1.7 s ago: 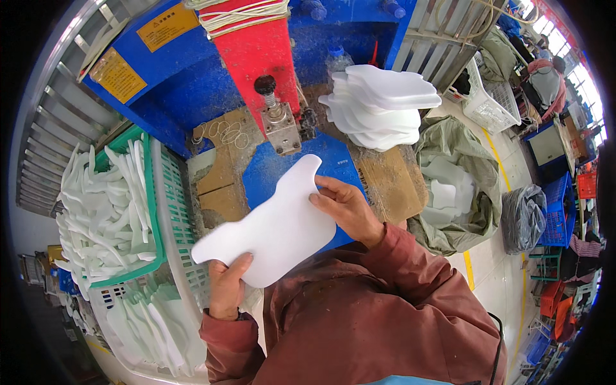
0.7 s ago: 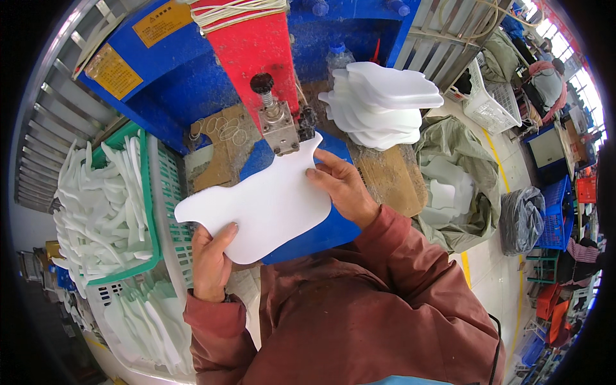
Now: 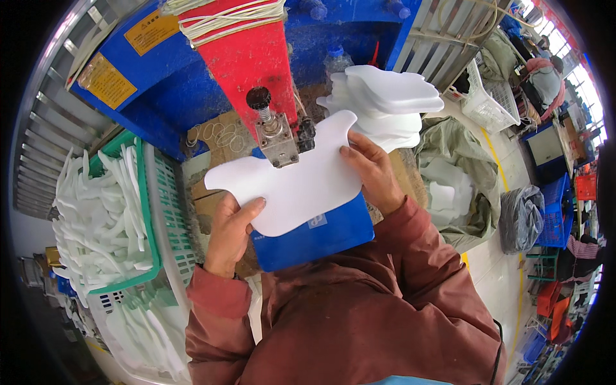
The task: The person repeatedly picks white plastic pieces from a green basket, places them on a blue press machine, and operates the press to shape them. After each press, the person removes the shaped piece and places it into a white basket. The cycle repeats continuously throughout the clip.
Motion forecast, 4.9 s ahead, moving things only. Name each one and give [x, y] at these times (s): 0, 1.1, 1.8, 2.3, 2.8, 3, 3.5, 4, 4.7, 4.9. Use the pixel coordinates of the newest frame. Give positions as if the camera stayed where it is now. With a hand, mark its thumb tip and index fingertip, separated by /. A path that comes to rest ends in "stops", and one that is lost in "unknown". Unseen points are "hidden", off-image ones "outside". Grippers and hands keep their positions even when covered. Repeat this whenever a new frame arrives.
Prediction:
white contoured foam panel: [294, 183] [309, 188] [336, 192] [354, 194] [321, 232] stops
curved white foam strip: [136, 194] [136, 194] [136, 194] [136, 194] [136, 194] [139, 204] [130, 246] [198, 282] [316, 222] [316, 219]
left hand: [258, 200]/[258, 185] [268, 200]/[268, 183] [299, 202]/[297, 184] [319, 200]/[317, 189] [163, 265]/[148, 245] [145, 267]/[137, 254] [102, 303]/[94, 288] [129, 292]/[116, 267] [274, 245]/[270, 230] [276, 239]/[272, 228]
right hand: [343, 150]/[335, 134] [363, 162]/[353, 149] [388, 170]/[379, 158] [404, 177]/[398, 166] [378, 195]/[377, 185] [380, 197]/[377, 187] [351, 202]/[342, 191] [279, 283]/[248, 250] [341, 247]/[322, 226] [341, 239]/[323, 219]

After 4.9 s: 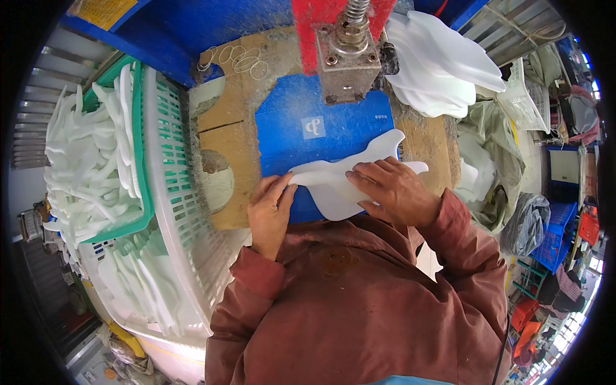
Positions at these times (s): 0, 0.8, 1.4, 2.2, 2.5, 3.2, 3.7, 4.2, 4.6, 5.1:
left hand: [292, 188]/[289, 175] [288, 179]/[287, 172] [291, 177]/[287, 172] [289, 174]/[290, 163] [320, 173]/[325, 161] [325, 174]/[326, 165] [325, 176]/[327, 169] [327, 176]/[328, 169] [326, 175]/[326, 165] [363, 171]/[366, 153]
right hand: [368, 203]/[353, 176] [360, 190]/[345, 169] [357, 189]/[343, 173] [350, 182]/[345, 174] [348, 181]/[342, 172] [381, 168]/[377, 160] [383, 149]/[381, 141] [378, 148]/[375, 139] [378, 147]/[373, 136] [391, 146]/[391, 133]

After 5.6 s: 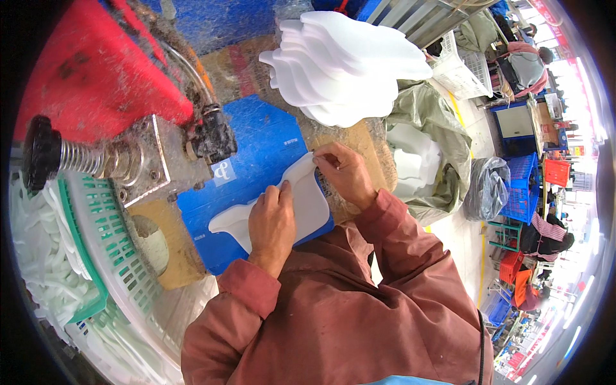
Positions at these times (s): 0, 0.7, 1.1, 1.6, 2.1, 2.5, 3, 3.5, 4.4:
white contoured foam panel: [284, 210] [284, 210] [284, 210] [291, 204] [235, 253] [140, 365] stops
curved white foam strip: [271, 196] [269, 199] [275, 193] [274, 185] [226, 266] hidden hidden hidden hidden
white contoured foam panel: [368, 46] [368, 46] [368, 46] [368, 46] [368, 46] [368, 46] [369, 45] [419, 3] [236, 256]
left hand: [285, 202]/[285, 183] [285, 203]/[286, 182] [297, 199]/[293, 178] [287, 188]/[278, 167] [230, 283]/[230, 264] [111, 380]/[100, 379] [119, 353]/[106, 349] [174, 319]/[157, 295] [208, 283]/[193, 253]
right hand: [317, 162]/[316, 156] [317, 157]/[317, 152] [323, 150]/[324, 148] [330, 151]/[321, 136] [306, 239]/[281, 224] [334, 163]/[323, 133] [352, 58]/[355, 42] [448, 59]/[446, 31] [286, 216]/[277, 183]

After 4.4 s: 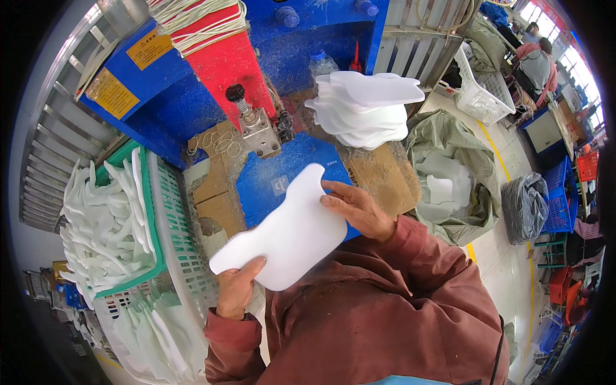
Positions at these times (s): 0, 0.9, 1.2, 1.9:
white contoured foam panel: [287, 234] [247, 223] [256, 211] [286, 172]
left hand: [260, 260]/[252, 237] [214, 245]/[206, 223] [224, 230]/[216, 208] [249, 187]/[249, 176]
right hand: [326, 202]/[321, 186] [285, 188]/[275, 174] [298, 175]/[289, 162] [331, 138]/[324, 128]

